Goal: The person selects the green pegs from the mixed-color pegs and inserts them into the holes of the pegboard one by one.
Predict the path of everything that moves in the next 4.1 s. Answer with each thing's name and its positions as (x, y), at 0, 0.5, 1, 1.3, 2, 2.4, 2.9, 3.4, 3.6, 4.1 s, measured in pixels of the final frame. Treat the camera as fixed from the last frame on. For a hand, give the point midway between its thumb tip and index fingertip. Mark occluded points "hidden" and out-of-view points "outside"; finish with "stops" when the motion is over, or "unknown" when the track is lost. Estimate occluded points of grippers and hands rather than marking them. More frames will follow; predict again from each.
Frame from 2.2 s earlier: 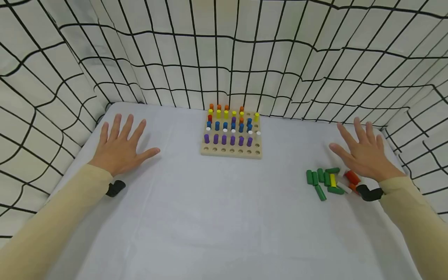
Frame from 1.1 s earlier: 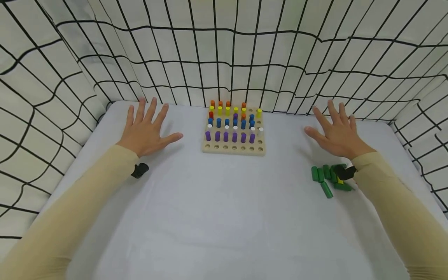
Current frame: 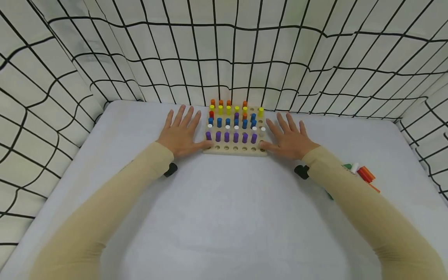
wooden pegboard with colored pegs: (236, 131) (236, 131) (236, 131) (236, 131) (236, 131) (236, 137) (237, 145) (239, 154) (240, 158) (242, 166)
left hand: (197, 129) (206, 129) (206, 130) (206, 129) (208, 130) (207, 136) (207, 144) (209, 156) (209, 160) (209, 168)

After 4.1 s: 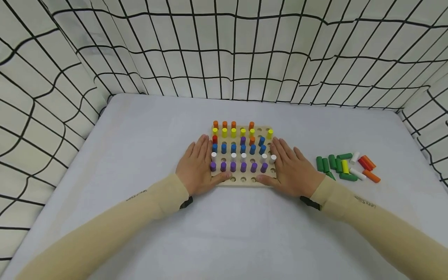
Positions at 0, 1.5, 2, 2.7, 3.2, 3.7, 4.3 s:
green peg: (320, 164) (320, 164) (315, 162) (307, 168) (303, 171) (301, 166) (298, 164)

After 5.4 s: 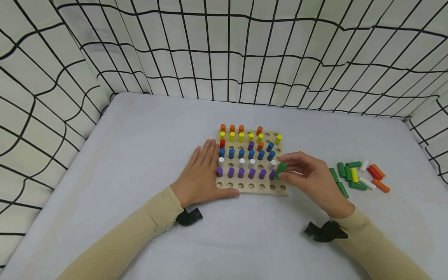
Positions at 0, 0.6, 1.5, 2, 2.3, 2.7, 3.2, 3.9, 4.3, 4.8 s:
green peg: (280, 170) (259, 171) (234, 177) (226, 177) (225, 178) (223, 180) (220, 181) stops
right hand: (270, 168) (250, 170) (225, 177) (218, 177) (218, 177) (214, 180) (212, 180) stops

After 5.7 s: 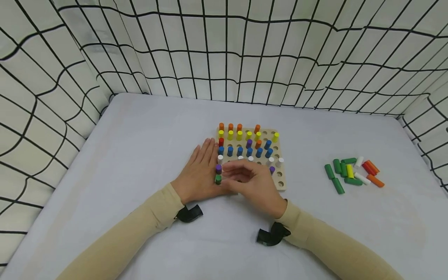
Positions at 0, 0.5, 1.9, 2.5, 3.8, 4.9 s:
green peg: (329, 171) (329, 171) (329, 171) (329, 171) (316, 170) (308, 179)
right hand: (215, 174) (234, 163) (317, 149) (323, 163) (306, 169) (295, 181)

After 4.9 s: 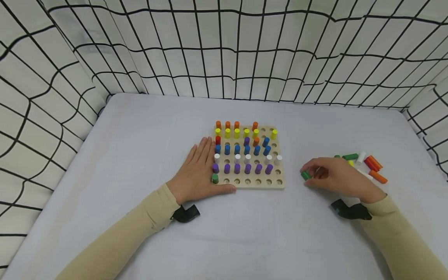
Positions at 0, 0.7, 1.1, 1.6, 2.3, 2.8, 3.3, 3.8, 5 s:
green peg: (307, 177) (302, 175) (301, 170) (279, 167) (255, 169) (244, 170) (234, 173) (229, 178) (227, 178)
right hand: (294, 179) (290, 175) (289, 168) (271, 165) (246, 169) (237, 170) (226, 172) (221, 177) (219, 178)

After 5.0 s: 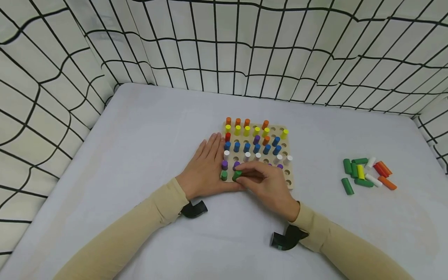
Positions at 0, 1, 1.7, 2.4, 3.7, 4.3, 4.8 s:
right hand: (229, 176) (229, 176) (232, 175) (252, 161) (322, 169) (344, 180) (345, 186)

